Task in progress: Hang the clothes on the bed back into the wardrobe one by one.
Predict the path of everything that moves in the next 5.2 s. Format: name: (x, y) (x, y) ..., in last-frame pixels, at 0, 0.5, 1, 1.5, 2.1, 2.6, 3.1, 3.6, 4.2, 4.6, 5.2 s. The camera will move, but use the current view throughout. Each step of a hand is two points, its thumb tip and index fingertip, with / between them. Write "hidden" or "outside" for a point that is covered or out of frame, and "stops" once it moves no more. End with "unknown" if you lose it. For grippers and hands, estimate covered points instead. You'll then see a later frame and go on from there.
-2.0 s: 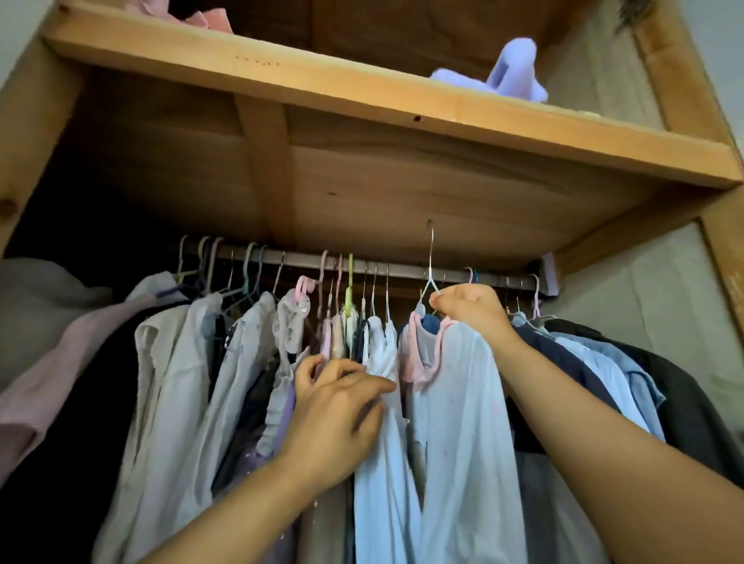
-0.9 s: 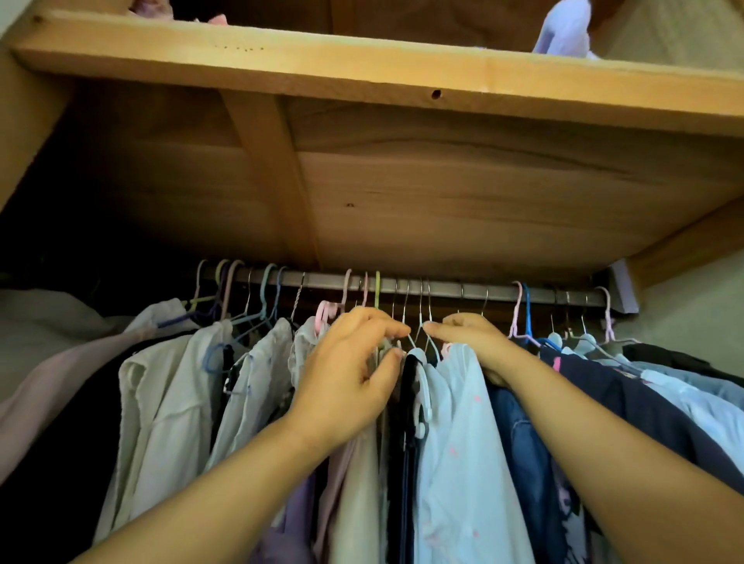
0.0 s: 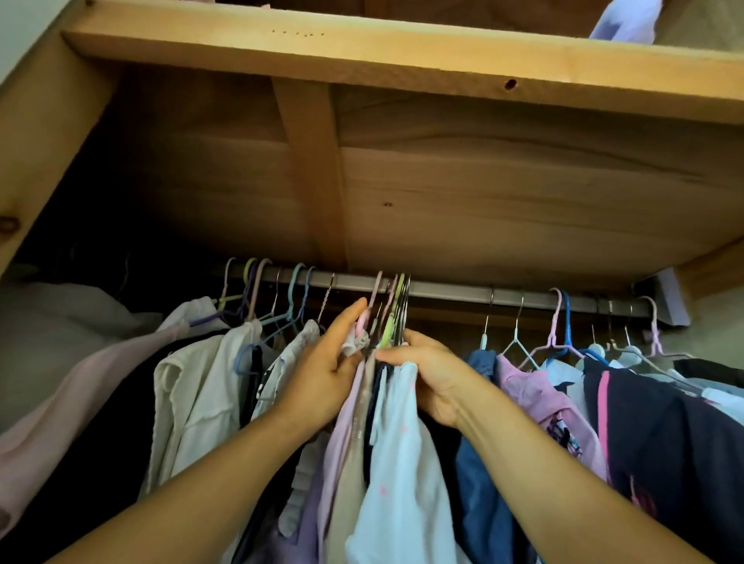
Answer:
white nightgown with pink spots on a hanger: (402, 477) (420, 474) (437, 497) (418, 533) (461, 545) (461, 545) (461, 545) (404, 444) (434, 464) (468, 470) (441, 472)
bunch of pastel dresses on hangers: (339, 465) (356, 458) (353, 498) stops
left hand: (361, 348)/(373, 295) (383, 322)/(370, 279) (340, 286)/(338, 249) (294, 354)/(290, 337) (304, 363)/(307, 362) (314, 350)/(303, 336) (424, 255)/(424, 241) (409, 293)/(409, 273) (412, 303)/(418, 270) (435, 298)/(444, 267) (439, 302)/(445, 273)
right hand: (373, 362)/(369, 341) (399, 331)/(421, 320) (452, 353)/(448, 311) (369, 453)/(433, 333) (447, 448)/(477, 352) (518, 450)/(510, 364) (490, 322)/(491, 280) (507, 333)/(516, 302) (497, 340)/(506, 302) (506, 355)/(508, 320) (541, 397)/(545, 347)

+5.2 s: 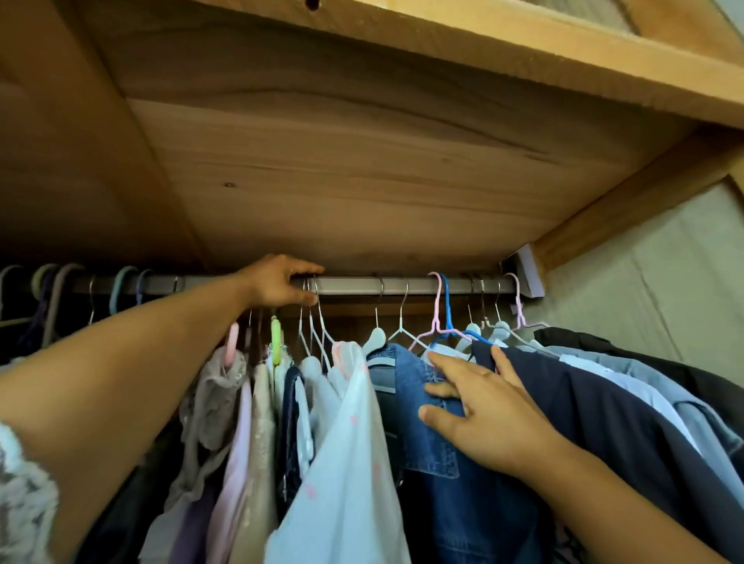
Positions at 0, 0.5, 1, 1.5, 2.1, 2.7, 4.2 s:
white nightgown with pink spots on a hanger: (346, 477) (354, 528) (354, 528) (354, 528) outside outside hidden
left hand: (315, 298)/(323, 265) (354, 264)/(366, 260) unknown
right hand: (416, 393)/(420, 337) (467, 407)/(470, 377) outside outside outside outside unknown

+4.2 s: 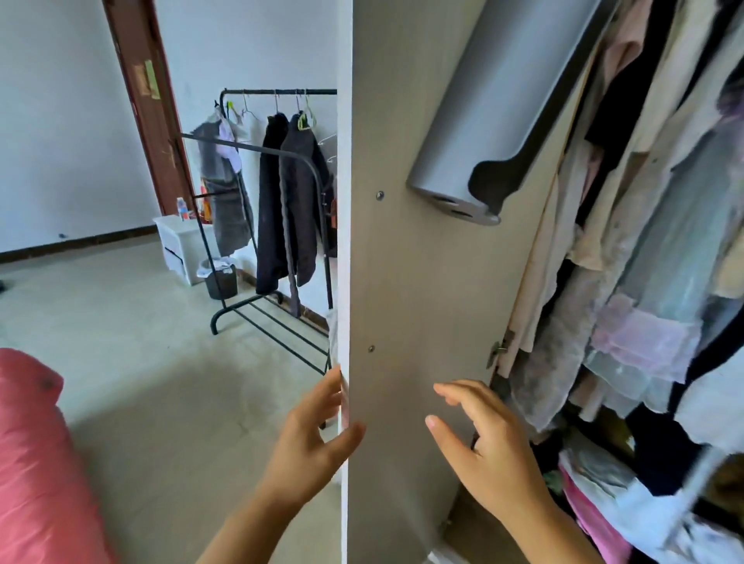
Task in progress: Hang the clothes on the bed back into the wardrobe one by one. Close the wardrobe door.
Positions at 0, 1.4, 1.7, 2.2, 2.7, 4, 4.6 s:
white wardrobe door with brass handle: (413, 291) (690, 243) (672, 231) (654, 233) (662, 252) stops
left hand: (367, 424)/(363, 362) outside outside (740, 423)/outside outside outside outside
right hand: (432, 415)/(430, 387) outside outside outside outside outside outside

